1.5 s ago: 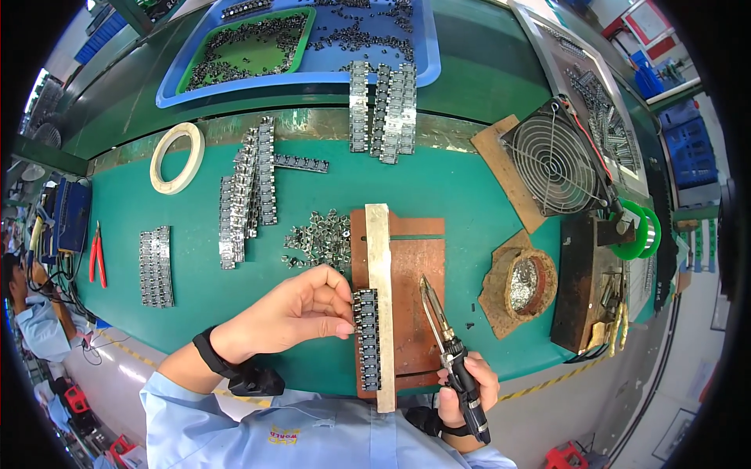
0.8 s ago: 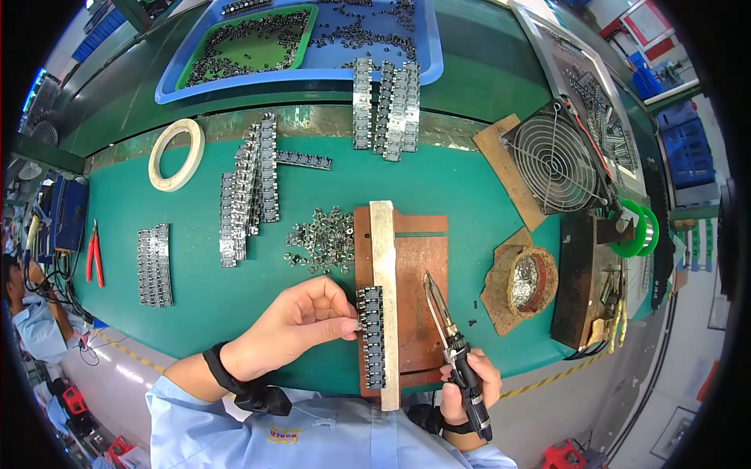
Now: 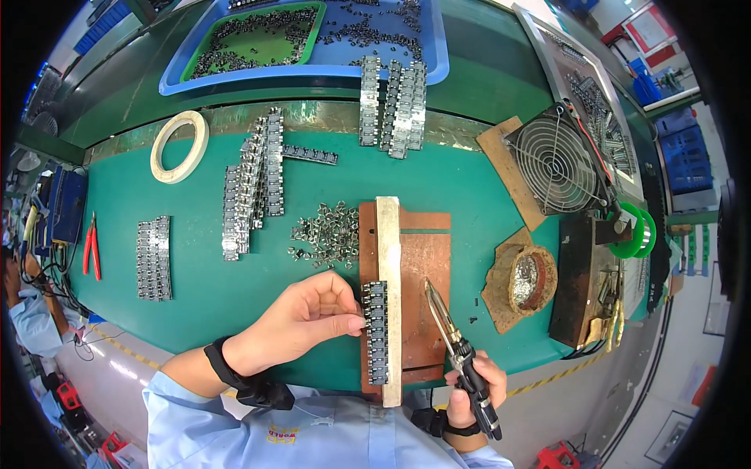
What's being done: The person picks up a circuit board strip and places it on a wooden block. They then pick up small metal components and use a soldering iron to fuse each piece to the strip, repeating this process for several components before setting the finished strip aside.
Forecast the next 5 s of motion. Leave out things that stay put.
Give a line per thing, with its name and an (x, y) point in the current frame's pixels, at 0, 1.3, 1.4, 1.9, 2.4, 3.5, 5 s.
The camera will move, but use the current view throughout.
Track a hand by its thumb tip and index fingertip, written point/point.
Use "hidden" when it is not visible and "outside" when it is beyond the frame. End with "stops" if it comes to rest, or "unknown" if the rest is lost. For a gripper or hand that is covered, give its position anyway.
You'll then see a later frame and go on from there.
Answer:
black soldering iron: (462, 356) (436, 393) (436, 394) (430, 396) (466, 358) (496, 372) (464, 350)
left hand: (360, 322)/(353, 312) (361, 323)/(353, 309) (361, 324)/(353, 310) (363, 323)/(354, 313) (361, 324)/(351, 314) (359, 319)/(364, 325) (325, 296)/(321, 285)
right hand: (447, 391)/(475, 362) (424, 422)/(446, 396) (425, 427)/(449, 396) (422, 428)/(444, 401) (443, 400)/(476, 364) (481, 408)/(509, 375) (447, 378)/(478, 352)

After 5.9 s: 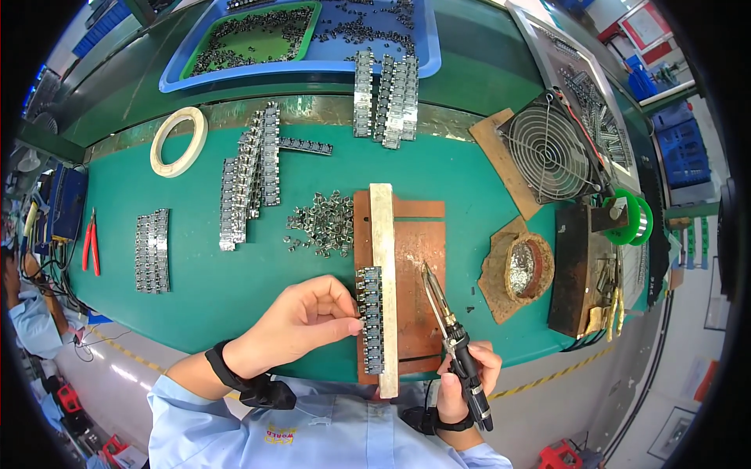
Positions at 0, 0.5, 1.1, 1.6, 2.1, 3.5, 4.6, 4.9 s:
black soldering iron: (461, 342) (461, 343) (441, 386) (433, 385) (434, 385) (471, 337) stops

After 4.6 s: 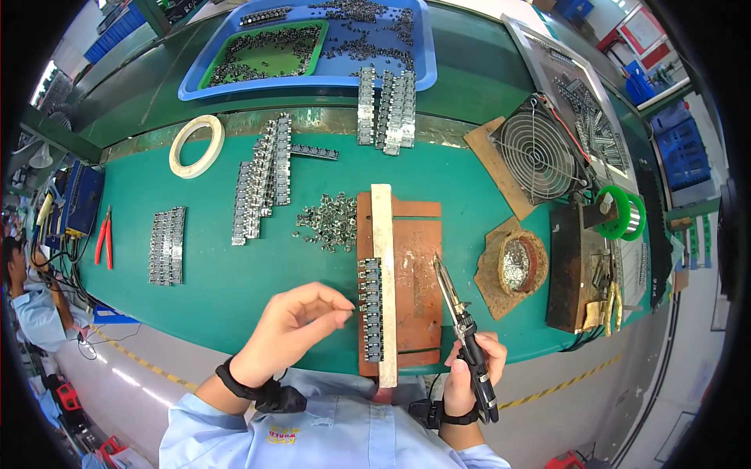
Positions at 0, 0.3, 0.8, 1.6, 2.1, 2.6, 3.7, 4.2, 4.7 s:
black soldering iron: (466, 333) (465, 333) (467, 332) (461, 373) (432, 381) (434, 381) (467, 373) (523, 343) (440, 373)
small metal component: (354, 311) (360, 320) (362, 320) (365, 321) (367, 321) (367, 322) (366, 321) hidden hidden
right hand: (453, 362)/(477, 337) (451, 362)/(476, 338) (451, 362)/(478, 336) (450, 405)/(477, 374) (425, 411)/(448, 381) (425, 411)/(447, 381) (451, 408)/(480, 373) (510, 368)/(532, 348) (430, 402)/(456, 373)

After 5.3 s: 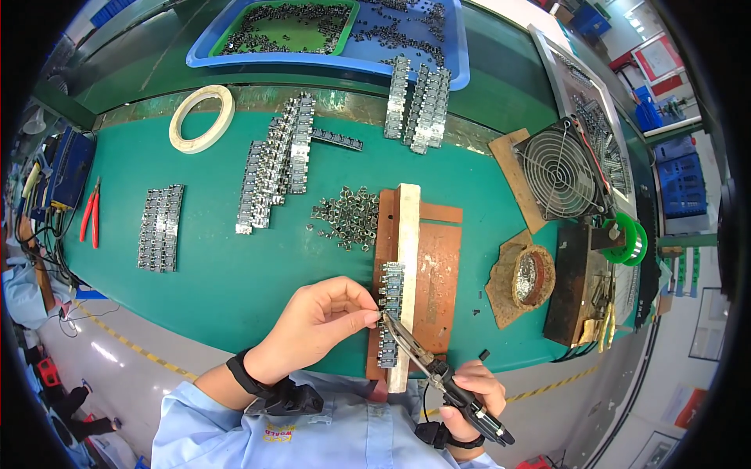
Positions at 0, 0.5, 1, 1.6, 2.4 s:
black soldering iron: (442, 376) (443, 379) (448, 382) (500, 347) (486, 335)
left hand: (372, 318)/(373, 311) (372, 317)/(373, 310) (372, 317)/(373, 310) (371, 313)/(372, 307) (371, 301)/(373, 312)
right hand: (435, 412)/(458, 378) (436, 415)/(459, 381) (433, 412)/(463, 383) (480, 365)/(511, 346) (466, 349)/(496, 335)

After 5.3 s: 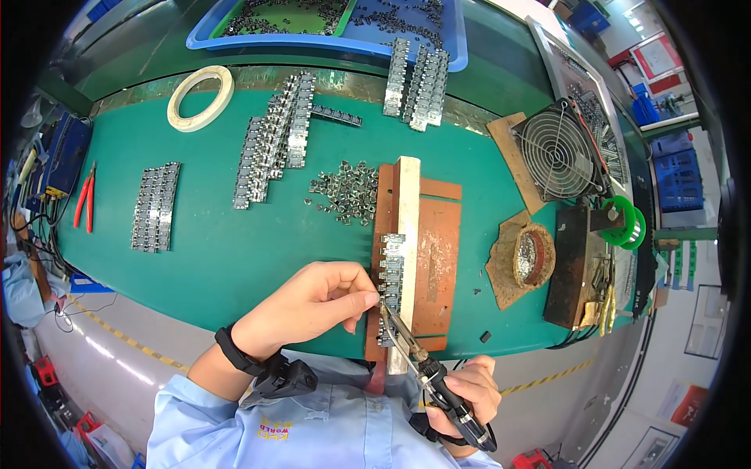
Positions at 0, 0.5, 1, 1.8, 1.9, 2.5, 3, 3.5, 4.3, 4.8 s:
black soldering iron: (432, 375) (513, 337) (481, 318) (478, 317) (478, 316) (478, 318) (477, 318) (460, 373) (436, 378) (441, 379)
small metal component: hidden hidden (310, 198) (365, 308) (368, 307) (375, 311) stops
left hand: (375, 299)/(372, 308) (373, 296)/(372, 306) (298, 201)/(299, 194) (356, 312)/(357, 305) (359, 311)/(361, 304) (371, 313)/(367, 306) stops
right hand: (421, 412)/(452, 379) (488, 355)/(521, 342) (458, 342)/(490, 323) (456, 338)/(487, 320) (455, 338)/(487, 320) (455, 340)/(487, 322) (453, 340)/(486, 321) (446, 400)/(478, 377) (423, 404)/(447, 381) (426, 407)/(452, 382)

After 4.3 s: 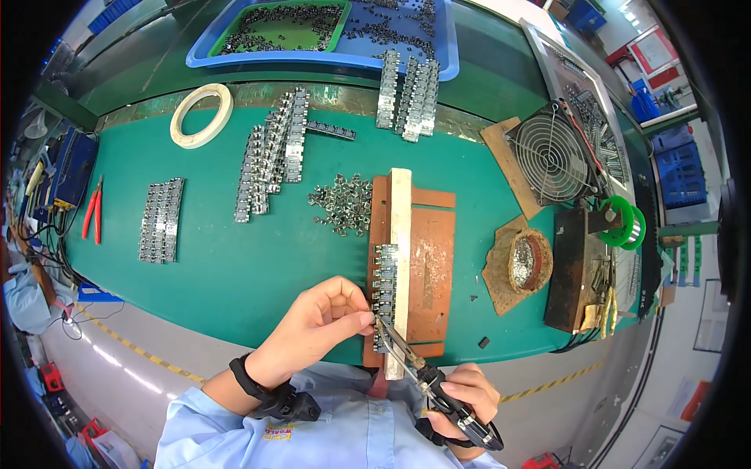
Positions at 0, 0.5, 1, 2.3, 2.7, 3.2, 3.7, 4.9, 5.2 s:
black soldering iron: (433, 383) (438, 384) (434, 384) (431, 335) (437, 321) (438, 305) (458, 305) (464, 302) (476, 307)
wooden block jig with brown base: (408, 271) (408, 271) (408, 271) (406, 274) (415, 250) (419, 235) (422, 228) stops
circuit board strip: (384, 298) (384, 298) (384, 298) (384, 297) (393, 269) (398, 254) stops
small metal component: hidden hidden hidden hidden (310, 225) (345, 250) (381, 277) (387, 283) (388, 282)
left hand: (369, 315)/(365, 312) (368, 318)/(365, 313) (370, 317)/(366, 313) (311, 304)/(309, 297) (303, 233)/(303, 221) (337, 256)/(338, 239) (369, 275)/(375, 273) (380, 283)/(379, 263) (381, 284)/(379, 262)
right hand: (421, 409)/(444, 386) (424, 412)/(448, 387) (423, 412)/(445, 387) (384, 370)/(419, 353) (389, 351)/(428, 333) (399, 337)/(429, 316) (403, 349)/(450, 319) (422, 344)/(461, 319) (436, 351)/(476, 323)

